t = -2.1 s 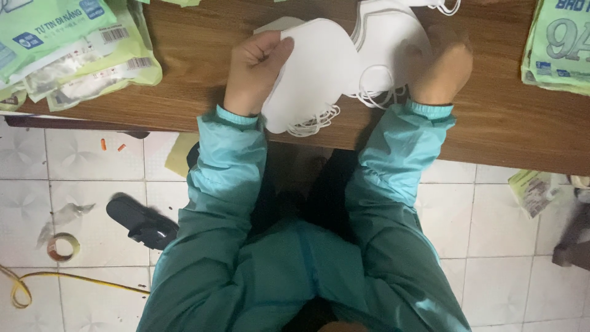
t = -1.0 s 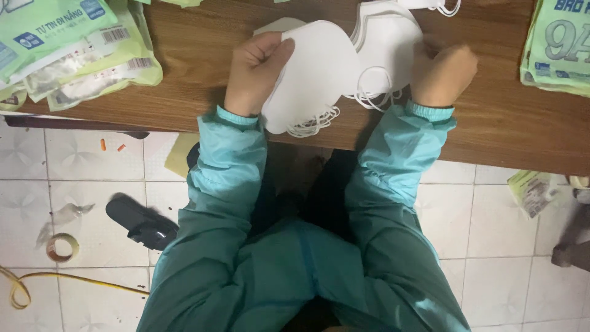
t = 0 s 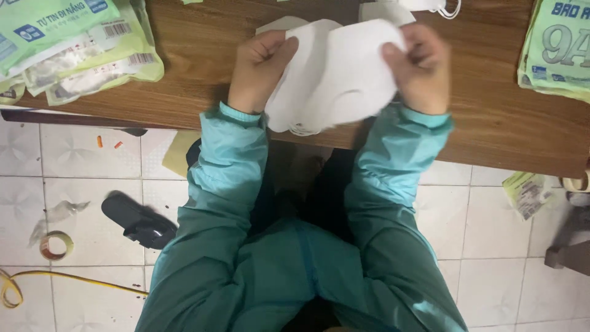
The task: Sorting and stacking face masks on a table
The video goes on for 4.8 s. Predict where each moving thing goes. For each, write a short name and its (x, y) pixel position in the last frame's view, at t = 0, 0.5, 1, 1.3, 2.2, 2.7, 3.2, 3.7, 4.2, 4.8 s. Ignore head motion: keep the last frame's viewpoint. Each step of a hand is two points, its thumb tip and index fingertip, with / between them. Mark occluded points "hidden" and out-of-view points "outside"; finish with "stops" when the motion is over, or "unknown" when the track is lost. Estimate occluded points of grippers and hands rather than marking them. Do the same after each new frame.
small stack of white masks: (300, 76) (305, 78) (310, 80) (314, 78) (315, 83) (313, 87) (299, 76) (297, 82) (294, 91) (225, 58)
white folded mask: (355, 74) (316, 76) (312, 78) (317, 77) (317, 82) hidden hidden hidden hidden hidden
white folded mask: hidden (386, 40) (386, 40) (386, 46) (408, 77) (317, 87) (304, 76) (297, 84) hidden hidden
white folded mask: hidden hidden hidden hidden hidden (390, 38) (380, 48) (394, 58) (295, 90) (223, 57)
left hand: (295, 42)/(305, 38) (298, 47)/(300, 55) (290, 54)/(300, 27) (297, 56)/(304, 48) (300, 55)/(301, 64) (299, 53)/(281, 72) (260, 49)/(269, 43) (267, 53)/(253, 79) (276, 70)/(286, 71) (177, 44)/(187, 25)
right hand: (385, 45)/(392, 39) (348, 46)/(352, 46) (395, 52)/(414, 20) (390, 50)/(423, 39) (438, 61)/(447, 52) (346, 57)/(350, 57) (387, 56)/(402, 45) (418, 61)/(444, 27) (313, 90)/(325, 53) (310, 61)/(326, 24)

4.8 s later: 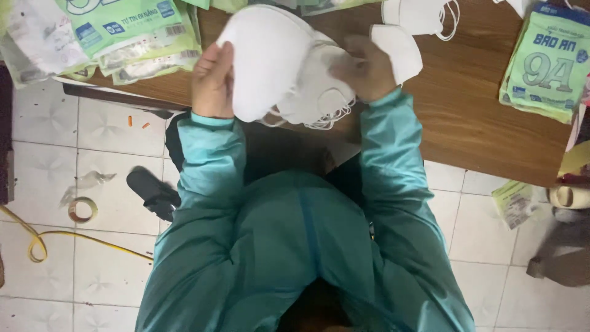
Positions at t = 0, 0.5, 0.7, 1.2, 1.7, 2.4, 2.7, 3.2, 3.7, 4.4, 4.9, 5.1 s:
small stack of white masks: (263, 62) (251, 73) (269, 86) (325, 96) (324, 94) (321, 102) (327, 103) stops
large stack of white masks: (318, 81) (308, 79) (359, 71) (436, 57) (441, 65) stops
white folded mask: (263, 62) (250, 73) (269, 87) (326, 97) (324, 95) hidden hidden hidden hidden hidden hidden hidden
white folded mask: hidden hidden hidden (449, 60) (431, 87) (322, 103) (327, 103) (327, 103) (329, 102) (327, 101) hidden hidden
white folded mask: hidden hidden hidden hidden hidden (450, 65) (450, 65) (450, 65) (451, 67) (453, 85) (337, 104) (330, 104)
left hand: (228, 48)/(236, 33) (216, 61)/(222, 49) (235, 72)/(242, 66) (306, 73)/(307, 81) (309, 72)/(313, 79) (317, 81)/(324, 79) (317, 80)/(323, 80) (317, 80)/(324, 77) (317, 80)/(321, 79) (315, 78)/(321, 79) (316, 78)/(322, 74) (317, 79)/(323, 74)
right hand: (330, 69)/(346, 39) (312, 85)/(322, 41) (372, 73)/(386, 29) (450, 64)/(492, 42) (458, 74)/(465, 64) (336, 83)/(343, 87) (438, 60)/(431, 62) (449, 65)/(483, 53) (465, 72)/(481, 64) (484, 75)/(496, 70) (347, 87)/(354, 86) (339, 86)/(344, 85)

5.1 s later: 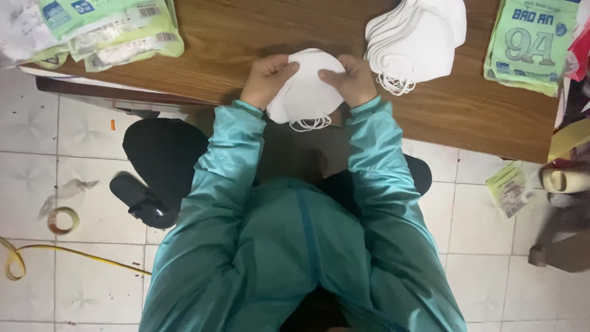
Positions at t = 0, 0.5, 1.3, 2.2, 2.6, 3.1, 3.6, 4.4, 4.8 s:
small stack of white masks: (306, 87) (311, 86) (310, 84) (309, 81) (304, 80) (316, 73) (326, 77) (324, 84) (316, 91)
white folded mask: (419, 48) (419, 48) (424, 43) (316, 79) (338, 67) (317, 72) (326, 77) (323, 83) hidden
white folded mask: hidden hidden hidden (422, 47) (422, 47) (422, 47) (417, 50) (419, 61) (333, 84)
left hand: (297, 65)/(302, 61) (297, 63)/(302, 64) (295, 62)/(299, 62) (299, 54)/(306, 55) (297, 53)/(301, 59) (307, 53)/(309, 54) (306, 59)/(316, 47) (308, 68)/(318, 56) (313, 49)/(326, 63)
right hand: (319, 72)/(324, 72) (423, 38)/(451, 26) (457, 34)/(462, 38) (338, 48)/(342, 48) (367, 39)/(370, 38) (342, 39)/(344, 41) (413, 49)/(451, 28) (460, 57)/(465, 57) (354, 61)/(361, 64)

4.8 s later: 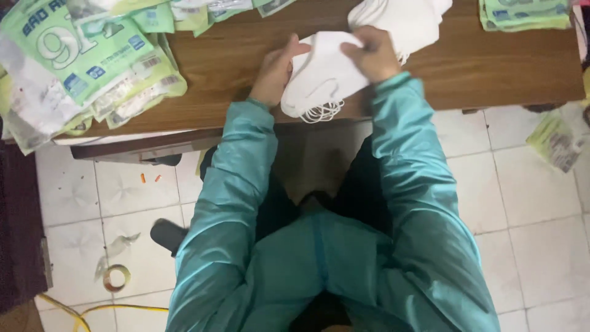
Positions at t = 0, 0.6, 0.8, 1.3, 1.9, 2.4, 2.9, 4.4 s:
small stack of white masks: (312, 79) (319, 63) (315, 59) (312, 46) (311, 40) (312, 41) (321, 38) (320, 35)
white folded mask: (327, 71) (322, 60) (317, 57) (313, 42) (313, 35) hidden hidden hidden
white folded mask: hidden (402, 20) (402, 20) (402, 15) (399, 2) (334, 26) (324, 35) (321, 33)
left hand: (297, 38)/(314, 51) (309, 37)/(309, 37) (299, 35)/(285, 43) (287, 13)/outside (288, 6)/(291, 8) (304, 9)/(307, 7) (305, 7)/(312, 9) (306, 5)/(312, 6)
right hand: (341, 44)/(349, 44) (408, 14)/outside (408, 15)/outside (404, 15)/outside outside outside (338, 6)/outside outside

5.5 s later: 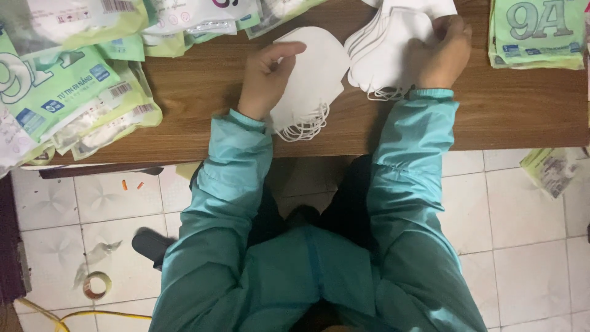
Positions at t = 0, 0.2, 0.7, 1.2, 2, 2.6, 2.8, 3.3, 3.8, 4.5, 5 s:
white folded mask: (398, 52) (398, 51) (375, 52) (315, 79) (313, 84) (310, 74) hidden hidden hidden hidden hidden
white folded mask: hidden hidden hidden (417, 44) (399, 53) (363, 62) (330, 69) (319, 75) (320, 68) (313, 69) hidden
white folded mask: hidden hidden hidden hidden hidden hidden (420, 45) (420, 45) (402, 50) (377, 49) (331, 68)
left hand: (292, 54)/(303, 49) (292, 56)/(304, 48) (295, 48)/(300, 42) (298, 52)/(306, 57) (294, 52)/(289, 68) (295, 46)/(300, 58) (300, 50)/(300, 65) (304, 52)/(301, 70) (291, 40)/(295, 55) (292, 41)/(301, 37) (304, 48)/(300, 67)
right hand: (423, 44)/(436, 27) (429, 44)/(440, 29) (408, 29)/(419, 22) (337, 47)/(343, 42) (416, 43)/(436, 26) (391, 25)/(394, 16) (354, 36)/(357, 39) (336, 43)/(338, 44) (404, 39)/(439, 12) (413, 17)/(416, 19) (345, 35)/(350, 38)

